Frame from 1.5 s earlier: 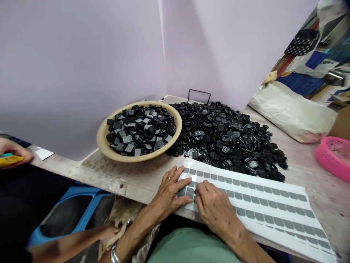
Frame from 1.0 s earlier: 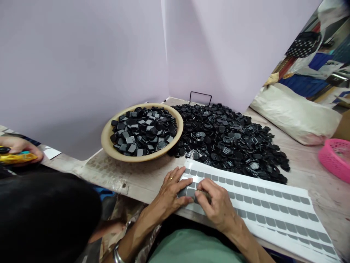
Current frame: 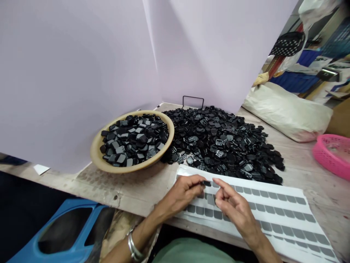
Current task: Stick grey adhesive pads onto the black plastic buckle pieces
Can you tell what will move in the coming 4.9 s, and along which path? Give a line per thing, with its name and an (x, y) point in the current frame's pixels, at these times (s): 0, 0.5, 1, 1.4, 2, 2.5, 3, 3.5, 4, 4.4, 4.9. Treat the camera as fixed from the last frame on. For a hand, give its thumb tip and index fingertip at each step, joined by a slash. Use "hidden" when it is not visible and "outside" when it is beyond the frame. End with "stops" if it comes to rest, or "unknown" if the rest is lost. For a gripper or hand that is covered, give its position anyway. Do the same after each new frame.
small metal blade tool: hidden hidden hidden hidden hidden hidden (215, 190) (202, 195) (182, 196) (193, 196) (210, 195)
black plastic buckle piece: (206, 183) (204, 198) (206, 198) (209, 199) (209, 198) (207, 198) hidden hidden hidden hidden hidden
grey adhesive pad: (215, 185) (211, 209) (213, 204) (211, 197) (209, 198) (207, 197) hidden hidden hidden hidden hidden
left hand: (203, 185)/(208, 185) (211, 210)/(212, 193) (216, 211)/(210, 192) (218, 211)/(212, 193) (218, 209)/(212, 192) (218, 212)/(211, 195) (184, 173)/(188, 176) (177, 191)/(182, 179) (179, 208)/(180, 184) (178, 210)/(179, 186) (179, 191)/(179, 173)
right hand: (217, 199)/(212, 180) (216, 218)/(205, 196) (224, 208)/(214, 197) (223, 203)/(216, 195) (221, 203)/(213, 196) (220, 204)/(211, 198) (218, 197)/(213, 189) (207, 194)/(204, 198) (188, 200)/(184, 201) (183, 202)/(179, 203) (201, 192)/(203, 200)

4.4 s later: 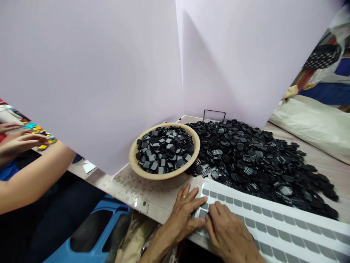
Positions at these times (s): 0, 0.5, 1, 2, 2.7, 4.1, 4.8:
small metal blade tool: (225, 212) (246, 214) hidden hidden hidden hidden hidden
grey adhesive pad: hidden (227, 211) (256, 223) hidden (256, 216) hidden hidden
left hand: (208, 226)/(207, 199) (210, 204)/(207, 185) (202, 172)/(206, 170) (264, 230)/(260, 211) (269, 234)/(261, 215) (202, 155)/(204, 150) (177, 144)/(181, 137)
right hand: (213, 218)/(209, 218) (236, 209)/(239, 219) (267, 226)/(266, 234) (272, 245)/(251, 219) (273, 226)/(259, 216) unknown

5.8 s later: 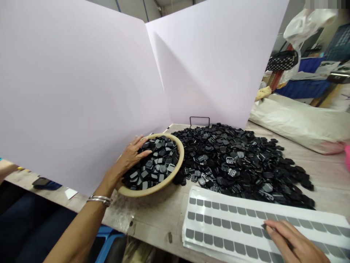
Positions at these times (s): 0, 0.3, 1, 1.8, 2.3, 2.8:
white sheet of grey adhesive pads: (265, 234) (265, 234) (265, 234) (287, 260) (268, 134) (260, 212)
small metal blade tool: (263, 223) (265, 223) (278, 234) (242, 221) hidden hidden
left hand: (150, 150)/(147, 137) (182, 194)/(185, 181) (193, 198)/(196, 196) (221, 215)/(224, 217) (268, 255)/(255, 202) (202, 187)/(196, 176)

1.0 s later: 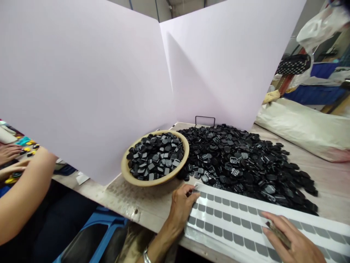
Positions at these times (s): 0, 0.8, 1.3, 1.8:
white sheet of grey adhesive pads: (265, 234) (286, 251) (276, 134) (262, 210)
small metal blade tool: (279, 234) (244, 214) hidden hidden
left hand: (197, 193)/(199, 191) (225, 206)/(227, 209) (268, 247)/(258, 199) (206, 182)/(200, 172)
right hand: (265, 228)/(261, 214) (244, 209)/(232, 200) unknown

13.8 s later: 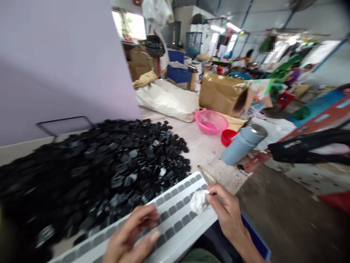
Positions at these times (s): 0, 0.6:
crumpled white tissue: (200, 201) (169, 221)
right hand: (212, 195)/(211, 199) (183, 199)/(183, 203)

